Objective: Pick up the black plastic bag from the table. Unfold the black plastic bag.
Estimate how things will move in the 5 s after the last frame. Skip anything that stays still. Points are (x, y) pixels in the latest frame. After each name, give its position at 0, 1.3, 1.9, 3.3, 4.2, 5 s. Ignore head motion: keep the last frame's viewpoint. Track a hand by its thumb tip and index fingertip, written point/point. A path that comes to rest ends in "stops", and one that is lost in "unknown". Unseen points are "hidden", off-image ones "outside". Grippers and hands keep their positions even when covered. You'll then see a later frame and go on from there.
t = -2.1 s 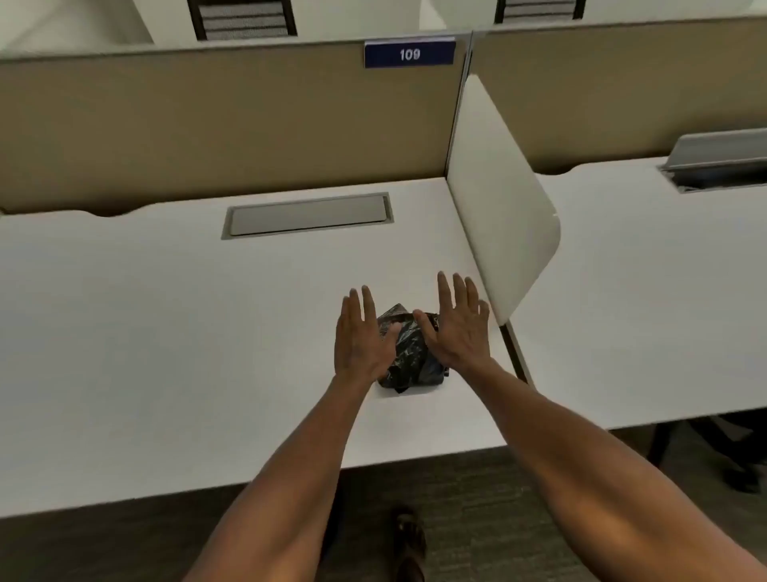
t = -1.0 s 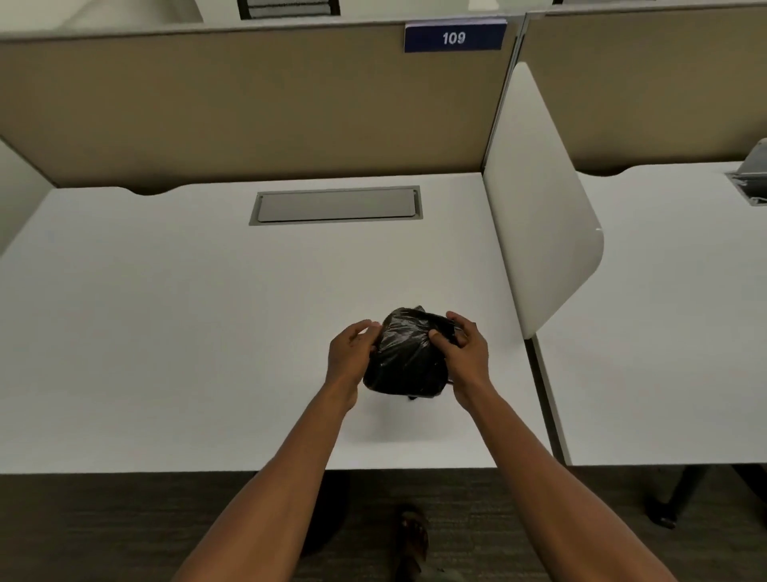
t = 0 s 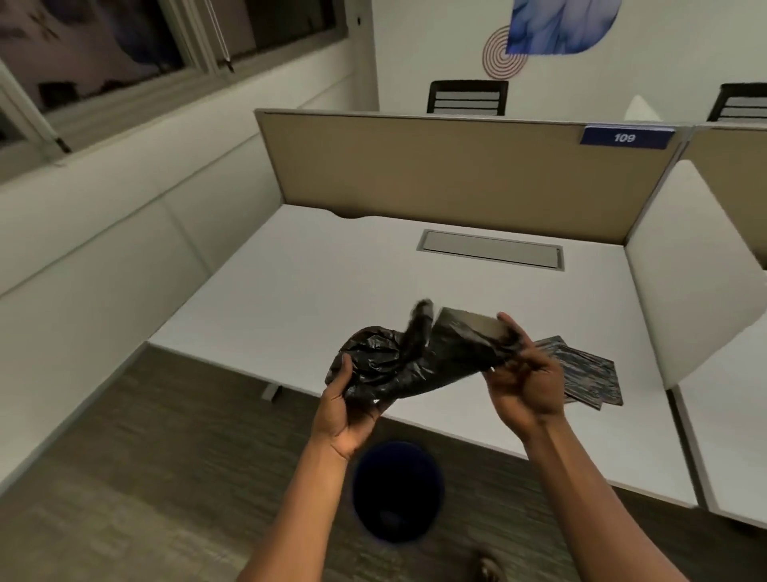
black plastic bag: (419, 356) (317, 473) (320, 511) (355, 520) (360, 553) (356, 545)
left hand: (358, 354)/(381, 349) (266, 449)/(248, 441) (318, 493)/(324, 500) (281, 485)/(287, 473) (295, 516)/(295, 487) (323, 526)/(326, 531)
right hand: (506, 356)/(497, 316) (396, 415)/(385, 381) (345, 460)/(329, 444) (422, 462)/(422, 475) (368, 488)/(364, 485) (392, 457)/(386, 463)

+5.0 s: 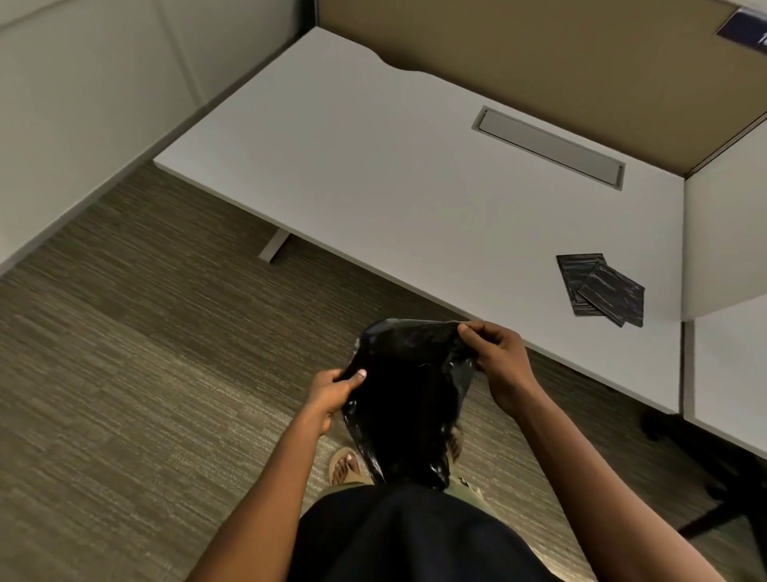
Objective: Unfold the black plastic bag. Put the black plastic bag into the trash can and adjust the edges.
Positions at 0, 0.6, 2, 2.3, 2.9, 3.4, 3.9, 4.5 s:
black plastic bag: (407, 396) (395, 394) (409, 362) (398, 378) (393, 346) (397, 349) (391, 343) (393, 365)
left hand: (364, 376)/(362, 381) (342, 356)/(349, 343) (362, 351)/(363, 337) (351, 366)/(356, 359) (359, 321)/(358, 319) (360, 330)/(361, 328) (364, 331)/(356, 318) (349, 417)/(360, 402)
right hand: (463, 328)/(454, 332) (472, 339)/(463, 338) (466, 358)/(462, 353) (443, 386)/(438, 381) (434, 323)/(429, 320) (417, 323)/(423, 335) (416, 338)/(420, 331) (429, 404)/(425, 402)

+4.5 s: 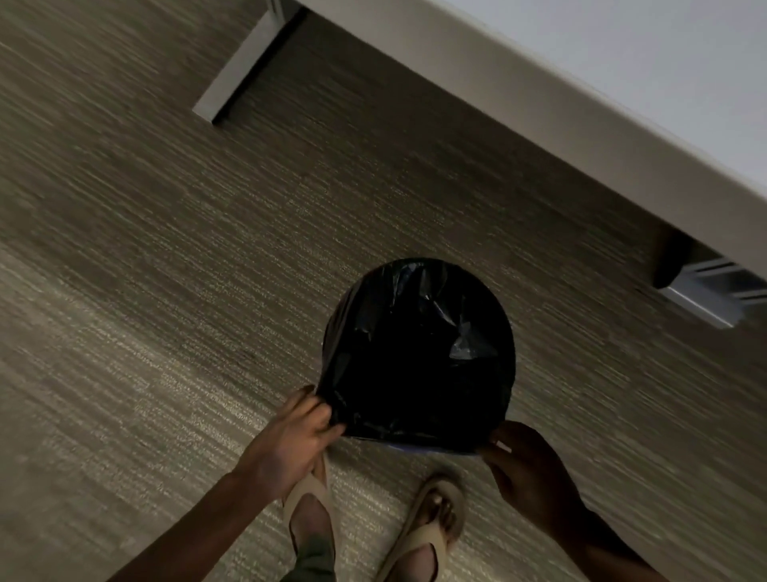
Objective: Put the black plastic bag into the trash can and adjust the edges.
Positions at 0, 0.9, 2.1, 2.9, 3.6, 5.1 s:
black plastic bag: (419, 358) (421, 347) (414, 343) (417, 347) (423, 345) (227, 185)
round blue trash can: (419, 360) (419, 360) (419, 360) (419, 360) (418, 341) (192, 182)
left hand: (312, 464)/(338, 433) (345, 313)/(350, 313) (418, 385)/(416, 373) (424, 345)/(427, 337) (348, 355)/(332, 336) (158, 232)/(155, 229)
right hand: (491, 456)/(479, 445) (496, 334)/(510, 323) (431, 366)/(433, 332) (463, 359)/(476, 327) (515, 377)/(534, 371) (311, 217)/(312, 213)

